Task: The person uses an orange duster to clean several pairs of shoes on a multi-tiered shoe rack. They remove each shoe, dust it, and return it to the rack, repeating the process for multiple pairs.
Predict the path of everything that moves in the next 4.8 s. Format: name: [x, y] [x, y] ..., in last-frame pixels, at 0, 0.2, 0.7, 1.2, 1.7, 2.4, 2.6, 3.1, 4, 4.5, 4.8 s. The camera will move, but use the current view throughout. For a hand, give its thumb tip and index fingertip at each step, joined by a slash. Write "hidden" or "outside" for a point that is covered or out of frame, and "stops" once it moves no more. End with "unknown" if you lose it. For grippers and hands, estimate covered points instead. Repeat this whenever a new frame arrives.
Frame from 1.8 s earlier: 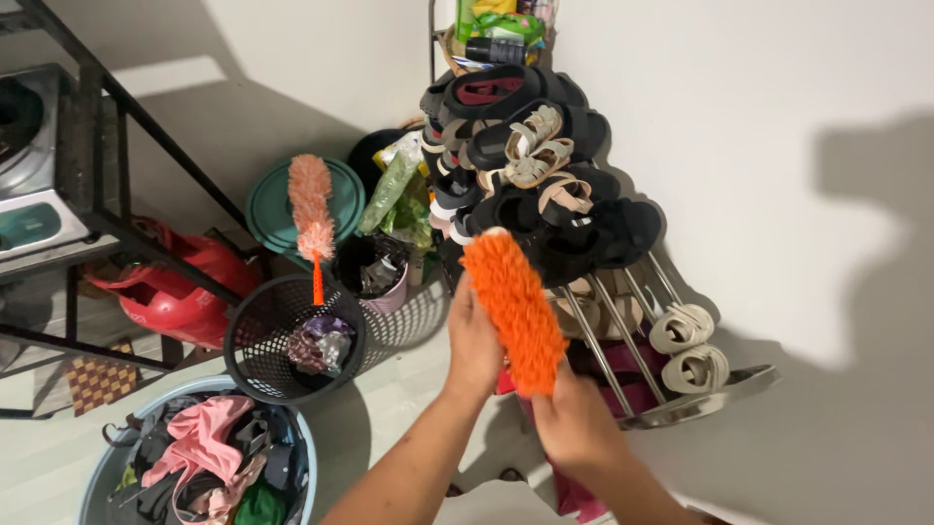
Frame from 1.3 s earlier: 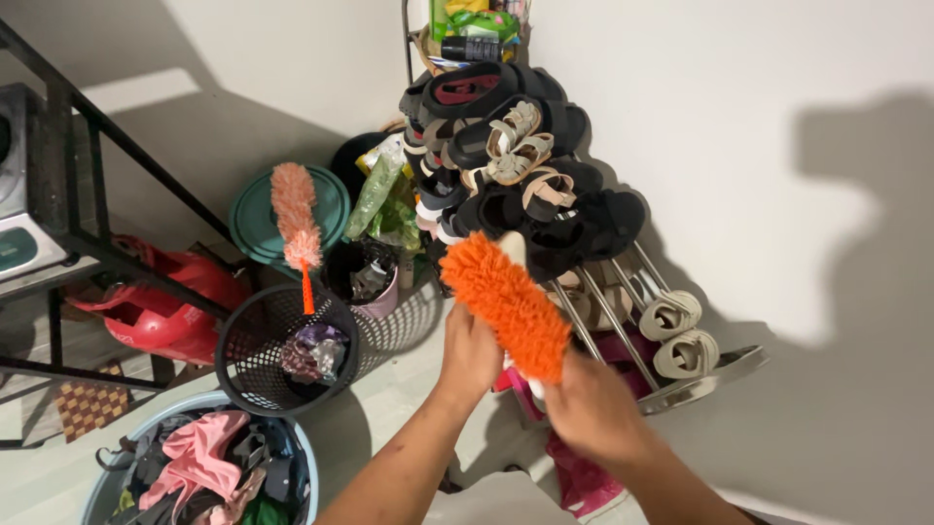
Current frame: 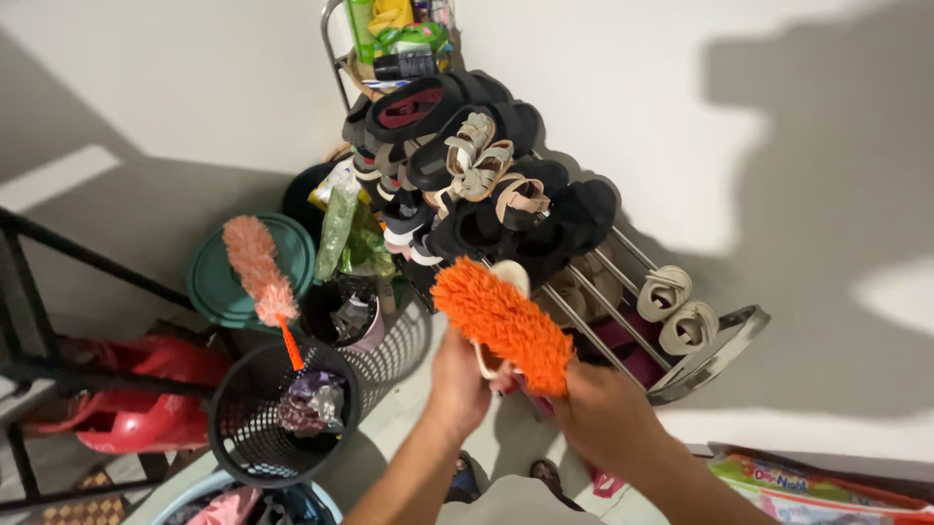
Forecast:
orange fluffy duster: [504, 325] [483, 319] [482, 341] [506, 334] [584, 319] [711, 301] [703, 296] [696, 288] [483, 160] [481, 176] [484, 172]
small cream strap shoe: [499, 321] [491, 328] [439, 308] [486, 304] [554, 325] [620, 336] [628, 335] stops
small cream shoe with bow: [482, 171] [482, 171] [482, 171] [482, 171] [482, 171] [482, 171] [482, 171] [482, 171] [459, 203] [431, 196] [410, 189]
left hand: [465, 311]/[502, 319] [453, 312]/[485, 326] [416, 295]/[456, 310] [463, 291]/[487, 306] [527, 320]/[544, 320] [586, 329]/[579, 327] [594, 326]/[583, 324] [606, 315]/[579, 309] [439, 206]/[431, 222] [439, 199]/[417, 192] [419, 192]/[393, 185]
right hand: [550, 391]/[547, 372] [553, 392]/[549, 379] [533, 412]/[538, 400] [532, 404]/[525, 391] [605, 406]/[598, 391] [727, 378]/[713, 362] [721, 371]/[708, 353] [712, 362]/[705, 342] [518, 211]/[526, 192] [516, 220]/[526, 205] [517, 221]/[528, 203]

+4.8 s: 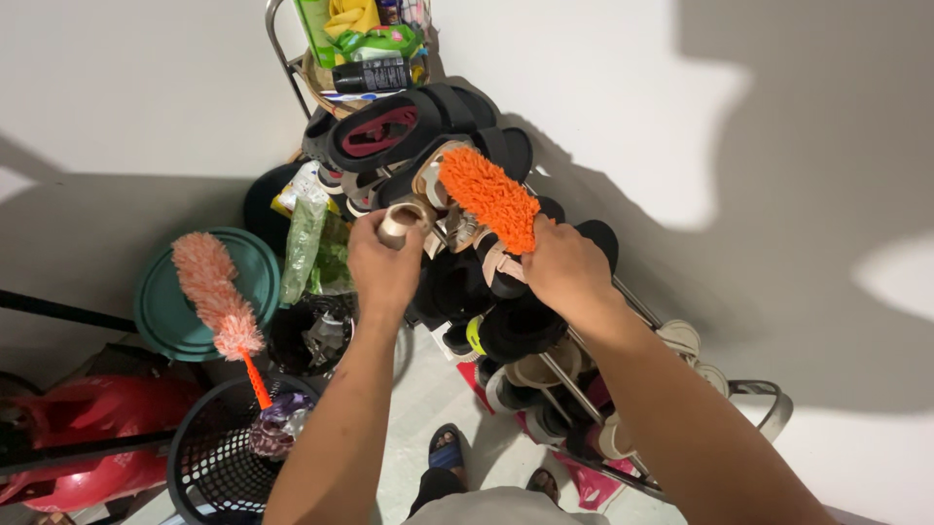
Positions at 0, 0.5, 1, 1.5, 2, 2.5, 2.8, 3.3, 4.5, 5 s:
orange fluffy duster: [490, 198] [478, 206] [457, 223] [463, 277] [534, 345] [597, 366] [619, 326] [670, 268] [546, 388] [586, 353]
small cream shoe with bow: [406, 222] [389, 222] [377, 214] [400, 235] [497, 255] [606, 324] [631, 389] [553, 357] [524, 399] [545, 427]
left hand: [416, 226]/[385, 216] [394, 236]/[367, 234] [401, 237]/[383, 214] [414, 259]/[397, 221] [488, 281]/[481, 252] [573, 367]/[588, 344] [623, 392]/[624, 388] [531, 364]/[568, 365] [531, 382]/[556, 395] [555, 400]/[571, 413]
right hand: [529, 254]/[540, 233] [525, 255]/[534, 233] [516, 274]/[521, 234] [532, 342]/[531, 313] [587, 424]/[569, 410] [662, 443]/[650, 425] [676, 405]/[665, 386] [671, 381]/[652, 378] [631, 436]/[615, 388] [637, 446]/[628, 417]

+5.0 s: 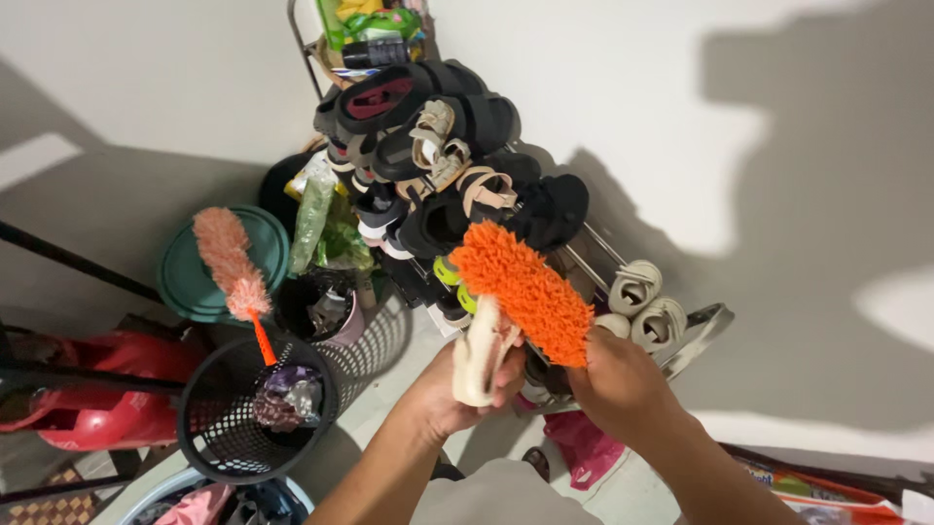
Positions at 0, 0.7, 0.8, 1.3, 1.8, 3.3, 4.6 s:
orange fluffy duster: [524, 293] [692, 358] [686, 368] [684, 373] [682, 371] [642, 305] [486, 266]
small cream shoe with bow: [480, 350] [596, 394] [598, 391] [605, 382] [615, 380] [606, 379] [606, 379]
small grey-beige strappy sandal: [432, 133] [432, 133] [432, 133] [432, 133] [432, 133] [435, 144] [426, 223]
left hand: [495, 334]/[507, 345] [581, 396]/[583, 367] [584, 391]/[590, 368] [582, 377]/[584, 375] [598, 379]/[592, 354] [444, 179]/[424, 183] [419, 230]/[421, 226]
right hand: [563, 375]/[558, 350] [668, 422]/[666, 415] [663, 431]/[665, 420] [665, 432]/[670, 413] [669, 432]/[676, 409] [650, 379]/[641, 374] [518, 346]/[514, 318]

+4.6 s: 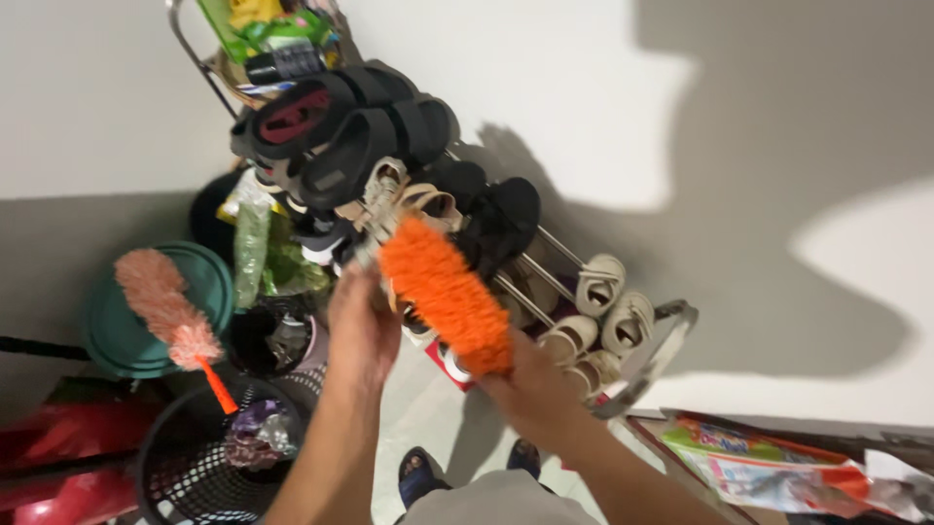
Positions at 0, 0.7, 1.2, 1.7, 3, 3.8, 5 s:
orange fluffy duster: [445, 296] [449, 381] [474, 350] [474, 392] [438, 338] [397, 361] [336, 457]
small grey-beige strappy sandal: [374, 262] [420, 408] [384, 388] [393, 357] [416, 408] [277, 439] [221, 444]
left hand: [368, 267]/[371, 261] [414, 359]/[428, 351] [365, 347]/[400, 340] [376, 346]/[403, 308] [364, 380]/[400, 327] [216, 433]/[273, 380] [188, 451]/[243, 392]
right hand: [490, 378]/[482, 346] [512, 433]/[520, 411] [502, 432]/[501, 418] [514, 460]/[522, 438] [467, 409]/[467, 382] [428, 434]/[419, 405] [384, 498]/[385, 476]

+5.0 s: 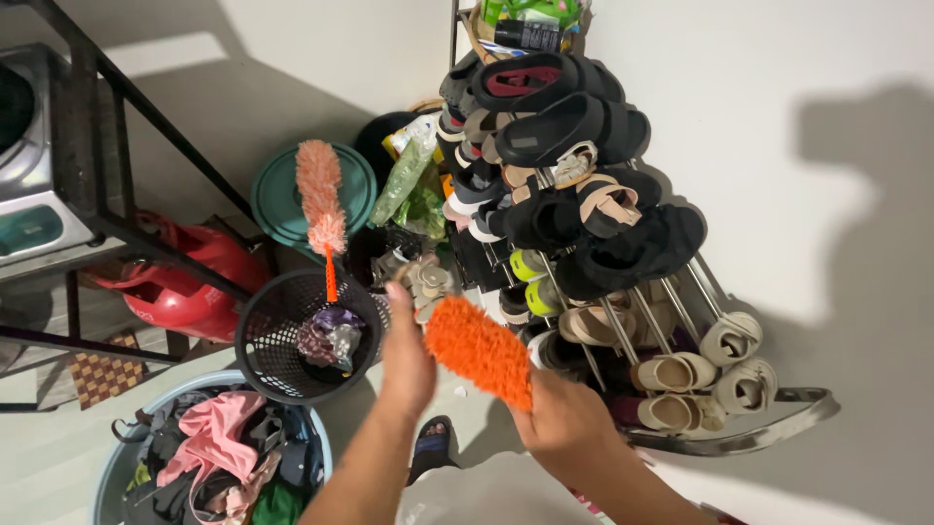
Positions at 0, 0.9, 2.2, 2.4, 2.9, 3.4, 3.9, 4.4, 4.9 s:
orange fluffy duster: [480, 351] [506, 266] [614, 261] [539, 308] [546, 293] [577, 273] [545, 307] [574, 281] [541, 292]
small grey-beige strappy sandal: [428, 289] hidden [512, 283] [500, 278] [521, 330] [547, 325] [526, 339] [538, 312] [507, 311]
left hand: [384, 286]/[428, 263] [477, 278]/[480, 250] [478, 247]/[529, 238] [471, 249]/[523, 252] [509, 269]/[547, 275] [516, 279]/[553, 289] [520, 285]/[542, 294] [505, 266]/[539, 275] [490, 258]/[520, 259]
right hand: [510, 403]/[515, 386] [520, 333]/[521, 333] [598, 320]/[579, 342] [557, 368]/[542, 374] [568, 358]/[558, 366] [580, 352]/[568, 356] [570, 366]/[568, 360] [575, 357]/[565, 358] [550, 358]/[544, 363]

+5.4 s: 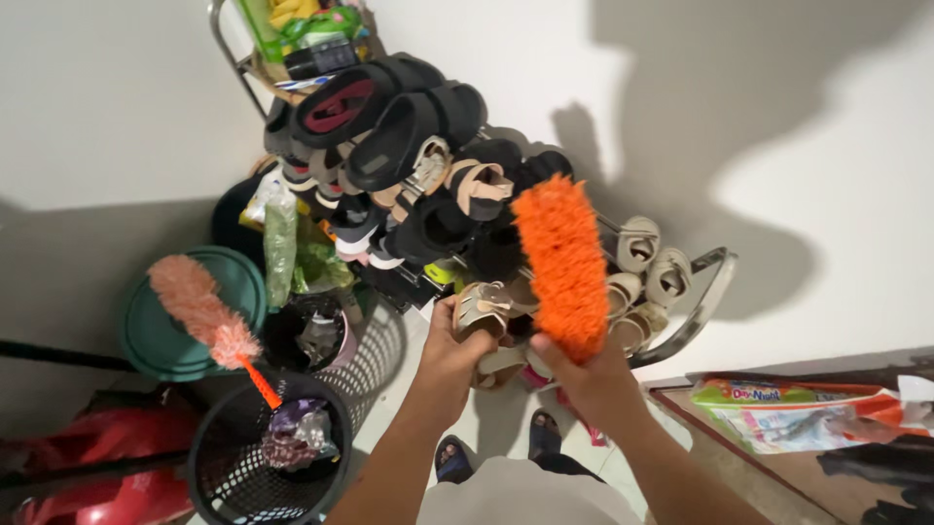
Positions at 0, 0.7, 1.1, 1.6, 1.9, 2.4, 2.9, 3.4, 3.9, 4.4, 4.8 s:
orange fluffy duster: [562, 268] [738, 230] [723, 226] [721, 228] [686, 225] [634, 235] [507, 304] [464, 315] [469, 348] [460, 338] [463, 341]
small grey-beige strappy sandal: [483, 324] [588, 237] [572, 239] [588, 231] [578, 228] stops
small grey-beige strappy sandal: [425, 169] [425, 169] [425, 169] [425, 169] [425, 169] [391, 154] [429, 235] [390, 296] [406, 305] [356, 316] [288, 359]
left hand: [487, 333]/[474, 301] [575, 222]/[571, 217] [549, 217]/[550, 215] [573, 217]/[566, 207] [440, 157]/[420, 165] [411, 168]/[369, 156] [408, 234]/[425, 206] [359, 305]/[364, 262] [369, 312]/[388, 273] [318, 318]/[358, 289] [223, 382]/[254, 336]
right hand: [541, 341]/[551, 330] [704, 288]/[705, 292] [701, 286]/[701, 288] [705, 285]/[700, 281] [681, 286]/[668, 286] [637, 297]/[632, 294] [562, 349]/[558, 321] [511, 380]/[507, 371] [513, 398]/[512, 391] [503, 379]/[505, 377] [515, 377]/[512, 366]

